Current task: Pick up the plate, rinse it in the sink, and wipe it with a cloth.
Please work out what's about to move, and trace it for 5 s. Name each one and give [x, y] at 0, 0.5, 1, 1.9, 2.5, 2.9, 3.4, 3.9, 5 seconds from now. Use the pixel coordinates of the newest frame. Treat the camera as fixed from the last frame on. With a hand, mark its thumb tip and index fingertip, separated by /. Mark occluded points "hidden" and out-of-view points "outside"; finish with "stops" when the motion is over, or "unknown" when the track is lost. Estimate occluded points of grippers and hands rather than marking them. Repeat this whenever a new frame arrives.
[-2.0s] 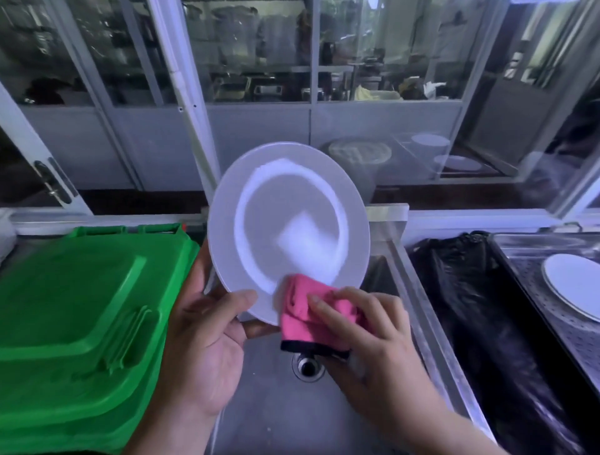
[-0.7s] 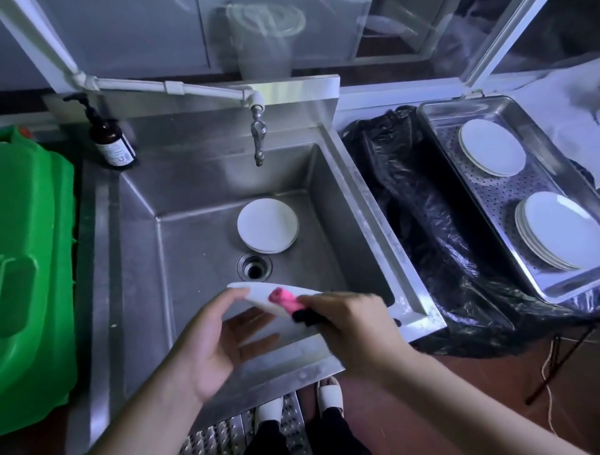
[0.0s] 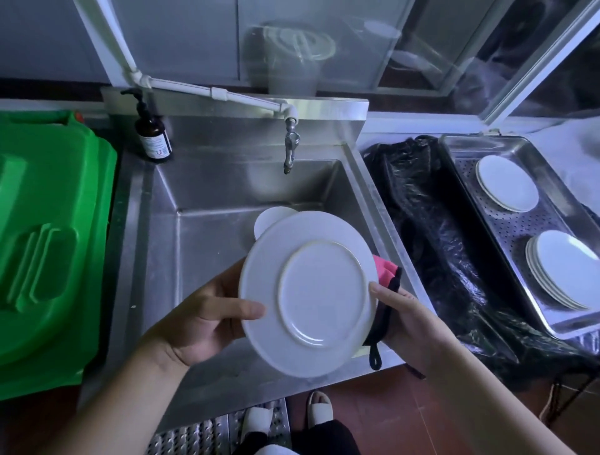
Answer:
small white plate: [308, 294] [300, 293] [284, 270] [268, 244] [262, 251] [318, 297] [275, 226] [290, 237] [300, 324]
pink cloth with black trim: [385, 291] [357, 263] [254, 254] [392, 254] [311, 338] [381, 209] [361, 282] [317, 367] [363, 299]
left hand: [270, 322]/[283, 259] [279, 333]/[294, 268] [286, 306]/[285, 250] [239, 302]/[246, 221] [221, 333]/[217, 220] [230, 348]/[254, 236] [264, 271]/[253, 204] [284, 270]/[274, 221] [258, 288]/[252, 256]
right hand: [363, 288]/[355, 277] [347, 234]/[353, 257] [298, 269]/[263, 240] [384, 237]/[375, 227] [349, 318]/[311, 318] [397, 212]/[352, 181] [346, 266]/[331, 262] [322, 352]/[296, 351] [350, 317]/[345, 293]

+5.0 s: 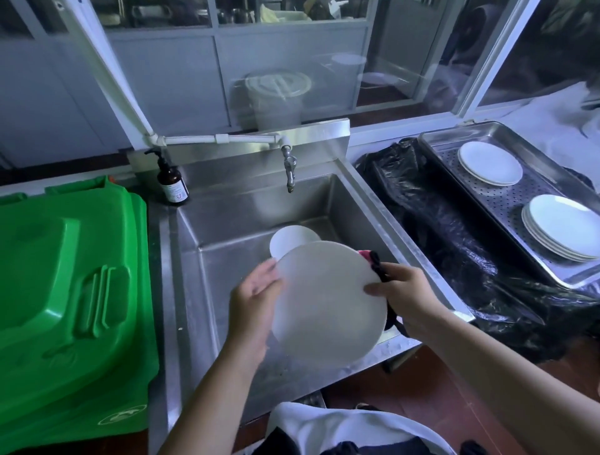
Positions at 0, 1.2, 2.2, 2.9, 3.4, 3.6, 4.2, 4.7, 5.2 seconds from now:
small white plate: [328, 303] [300, 270] [338, 299] [523, 308] outside [596, 248] [507, 171] [481, 165] [479, 169]
pink cloth with black trim: [375, 267] [318, 289] [409, 318] [410, 323] stops
left hand: [288, 278]/[277, 255] [273, 314]/[270, 258] [322, 327]/[327, 299] [525, 307]/[503, 283] outside [588, 227]/[585, 219] [504, 162]/[502, 161] [485, 155]/[484, 151] [492, 158]/[478, 160]
right hand: [369, 291]/[360, 270] [340, 298]/[311, 285] [406, 341]/[399, 331] outside outside outside [555, 143]/[547, 153] [516, 138]/[507, 147] [519, 147]/[509, 155]

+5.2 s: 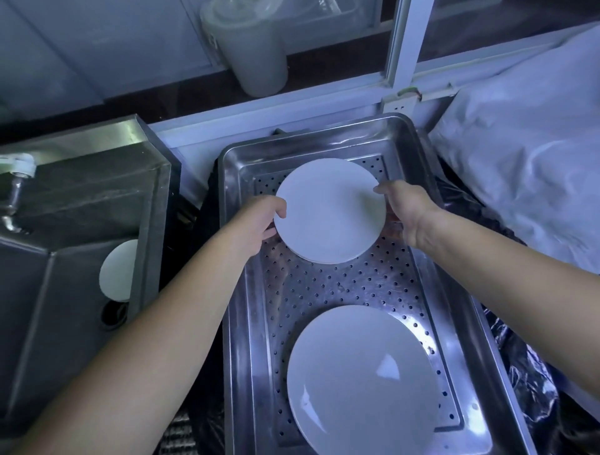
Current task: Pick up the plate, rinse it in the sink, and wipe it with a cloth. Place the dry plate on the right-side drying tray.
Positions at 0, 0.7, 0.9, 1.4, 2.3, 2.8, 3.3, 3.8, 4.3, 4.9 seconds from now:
small white plate: [120, 270] [120, 270] [120, 270] [120, 270] [120, 270] [120, 270] [120, 270] [120, 268] [43, 272] outside
left hand: [284, 219]/[289, 209] outside/[86, 429] outside outside outside [11, 334]/[28, 312] [86, 289]/[93, 278] [96, 273]/[102, 269] [16, 295]/[18, 283] outside
right hand: [374, 190]/[376, 195] outside/[192, 402] outside outside outside/[28, 382] [53, 339]/[84, 317] [138, 256]/[149, 264] [140, 249]/[150, 260] [70, 279]/[78, 278] outside

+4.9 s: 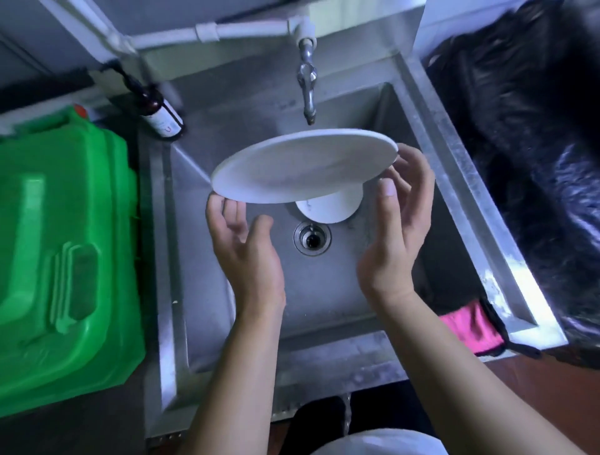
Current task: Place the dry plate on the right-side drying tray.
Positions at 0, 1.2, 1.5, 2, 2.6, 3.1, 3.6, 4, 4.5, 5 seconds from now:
pink cloth with black trim: [474, 329] [474, 329] [474, 329] [452, 331] [436, 328] [362, 153] [269, 346] [413, 241] [203, 299] [295, 395]
small white plate: [304, 166] [459, 210] [403, 245] [354, 313] [337, 298] [321, 278] [265, 262] [259, 303] [206, 313] [234, 310]
left hand: [264, 228]/[237, 189] [398, 304]/[473, 212] [384, 329]/[376, 295] [331, 382]/[339, 362] [309, 387]/[290, 323] [270, 368]/[275, 275] [225, 359]/[219, 267] [211, 382]/[215, 266] [183, 402]/[169, 291] [176, 372]/[183, 274]
right hand: [382, 186]/[389, 162] [528, 207]/[487, 211] [500, 214]/[471, 212] [457, 364]/[427, 331] [445, 334]/[436, 324] [356, 190]/[335, 148] [274, 382]/[255, 368] [384, 237]/[369, 242] [211, 344]/[159, 320] [300, 427]/[267, 424]

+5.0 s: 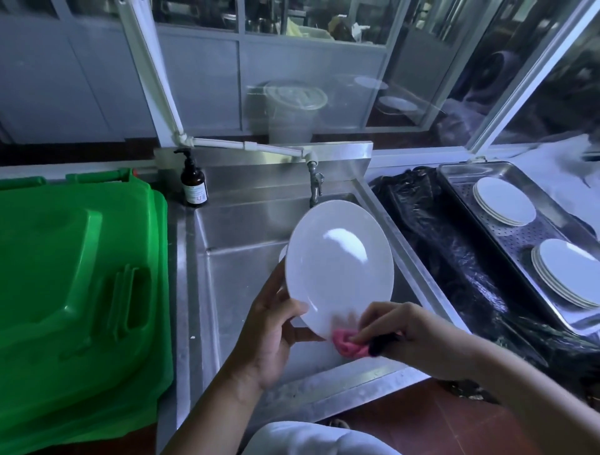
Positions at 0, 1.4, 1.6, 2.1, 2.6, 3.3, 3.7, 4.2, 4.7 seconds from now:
pink cloth with black trim: [357, 343] [329, 327] [397, 288] [296, 271] [324, 336] [407, 365] [409, 367] stops
small white plate: [339, 270] [315, 247] [328, 265] [318, 263] [324, 275] [332, 308] [414, 315] [529, 331] outside
left hand: [309, 304]/[309, 252] [290, 299]/[286, 242] [300, 312]/[300, 246] [316, 316]/[305, 247] [302, 316]/[304, 267] [311, 340]/[315, 317] [376, 326]/[381, 304] [503, 314]/[488, 299] [562, 299]/[577, 291]
right hand: [371, 349]/[355, 344] [340, 328]/[327, 316] [399, 277]/[393, 277] [308, 284]/[291, 266] [342, 349]/[324, 337] [401, 394]/[390, 373] [485, 315]/[469, 307] outside/[596, 348] outside

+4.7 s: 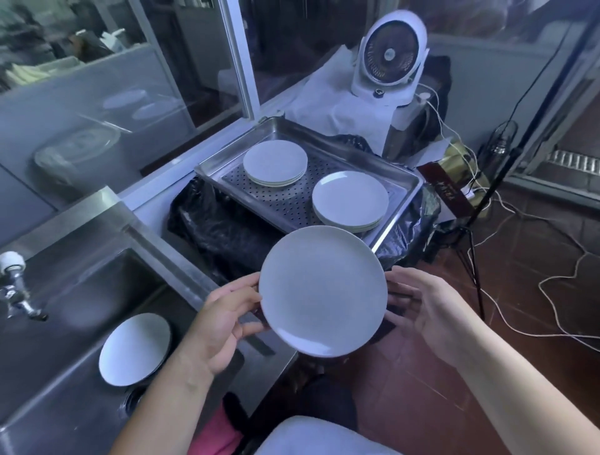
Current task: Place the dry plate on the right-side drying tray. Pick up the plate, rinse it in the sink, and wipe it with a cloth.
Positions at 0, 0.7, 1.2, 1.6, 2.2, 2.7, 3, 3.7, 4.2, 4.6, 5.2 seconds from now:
small white plate: [322, 291] [301, 170] [280, 152] [279, 153] [280, 152] [275, 162] [275, 162] hidden hidden hidden hidden
small white plate: [134, 349] [134, 349] [134, 349] [134, 349] [134, 349] [134, 349] [134, 349] [134, 349] [134, 349] [135, 347] [98, 355]
left hand: [260, 297]/[274, 276] [267, 178]/[274, 170] [259, 155]/[258, 153] [261, 153]/[261, 150] [270, 160]/[246, 159] [312, 310]/[258, 314] [280, 432]/[218, 454] [123, 451]/[99, 446] [108, 377]/[105, 377] [105, 363]/[110, 366] [45, 399]/[56, 373]
right hand: [388, 273]/[379, 275] [322, 135]/[323, 146] [294, 123]/[297, 137] [292, 129]/[290, 140] [301, 135]/[295, 135] [332, 291]/[301, 269] [297, 391]/[260, 358] [147, 370]/[156, 348] [143, 332]/[161, 320] [142, 323]/[149, 327] [134, 329]/[132, 335]

